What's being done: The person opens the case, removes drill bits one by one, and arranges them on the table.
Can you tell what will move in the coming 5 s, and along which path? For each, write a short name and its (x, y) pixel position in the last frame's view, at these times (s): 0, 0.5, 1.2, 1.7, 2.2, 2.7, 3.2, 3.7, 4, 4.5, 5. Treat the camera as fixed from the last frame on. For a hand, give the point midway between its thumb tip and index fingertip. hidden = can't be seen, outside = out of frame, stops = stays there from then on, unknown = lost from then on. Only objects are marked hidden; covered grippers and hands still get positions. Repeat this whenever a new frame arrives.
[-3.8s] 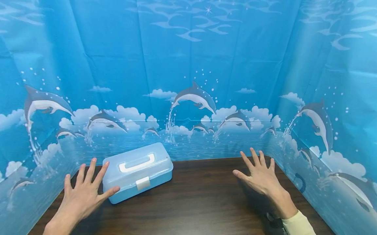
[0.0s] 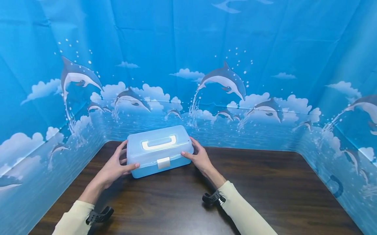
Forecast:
blue plastic case with clear lid: (159, 151) (161, 151) (163, 154) (168, 156) (173, 156) (178, 155) (183, 154) stops
left hand: (128, 151) (128, 151) (132, 152) (137, 154) (141, 154) (147, 152) (152, 152) stops
right hand: (181, 144) (182, 145) (186, 151) (194, 156) (199, 166) (186, 173) (182, 170) stops

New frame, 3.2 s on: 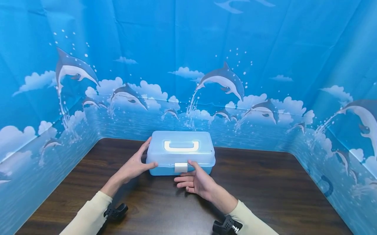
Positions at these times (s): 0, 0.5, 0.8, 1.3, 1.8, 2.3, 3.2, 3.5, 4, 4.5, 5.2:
right hand: (179, 168) (178, 167) (178, 168) (178, 168) (178, 169) (178, 177) (181, 183) (186, 183) (204, 150) stops

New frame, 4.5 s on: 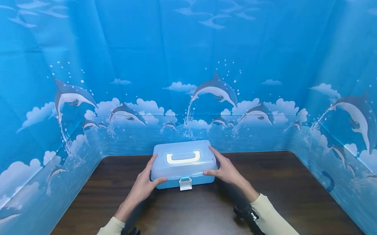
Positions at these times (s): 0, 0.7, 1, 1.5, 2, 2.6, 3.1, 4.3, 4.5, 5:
blue plastic case with clear lid: (183, 164) (183, 162) (183, 163) (183, 167) (184, 167) (185, 161) (186, 168) (189, 173) stops
left hand: (158, 167) (156, 166) (154, 167) (151, 162) (145, 148) (147, 152) (149, 158) (153, 164) stops
right hand: (203, 160) (202, 160) (202, 161) (205, 159) (209, 145) (211, 132) (213, 137) (212, 152) (215, 152) (202, 139)

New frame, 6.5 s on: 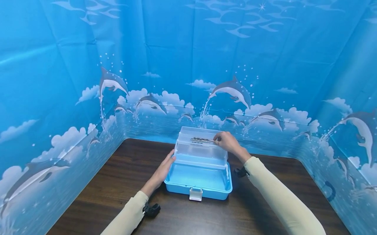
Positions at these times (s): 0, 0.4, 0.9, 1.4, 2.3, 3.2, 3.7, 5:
metal twist drill bit: (204, 139) (205, 139) (206, 137) (214, 133) (246, 147) (241, 156) (240, 156) hidden
right hand: (209, 142) (209, 142) (211, 137) (220, 134) (252, 150) (246, 157) (246, 157) (207, 140)

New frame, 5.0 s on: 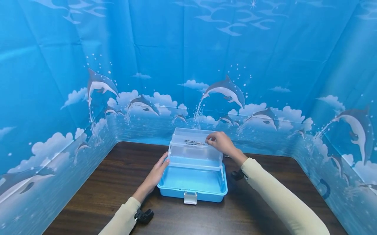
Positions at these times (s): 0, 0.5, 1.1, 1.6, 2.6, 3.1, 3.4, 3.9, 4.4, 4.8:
thin metal drill bit: (194, 144) (195, 144) (195, 141) (199, 137) (237, 148) (235, 157) stops
right hand: (201, 142) (198, 144) (198, 142) (205, 136) (242, 150) (241, 157) (240, 158) (240, 159) stops

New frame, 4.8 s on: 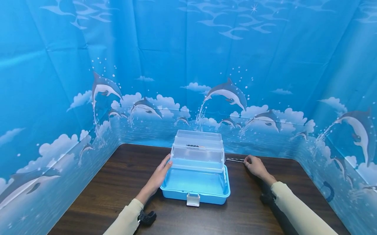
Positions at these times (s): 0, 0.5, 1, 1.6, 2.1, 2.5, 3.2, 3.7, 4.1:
right hand: (241, 162) (241, 158) (228, 141) (202, 142) (199, 145) stops

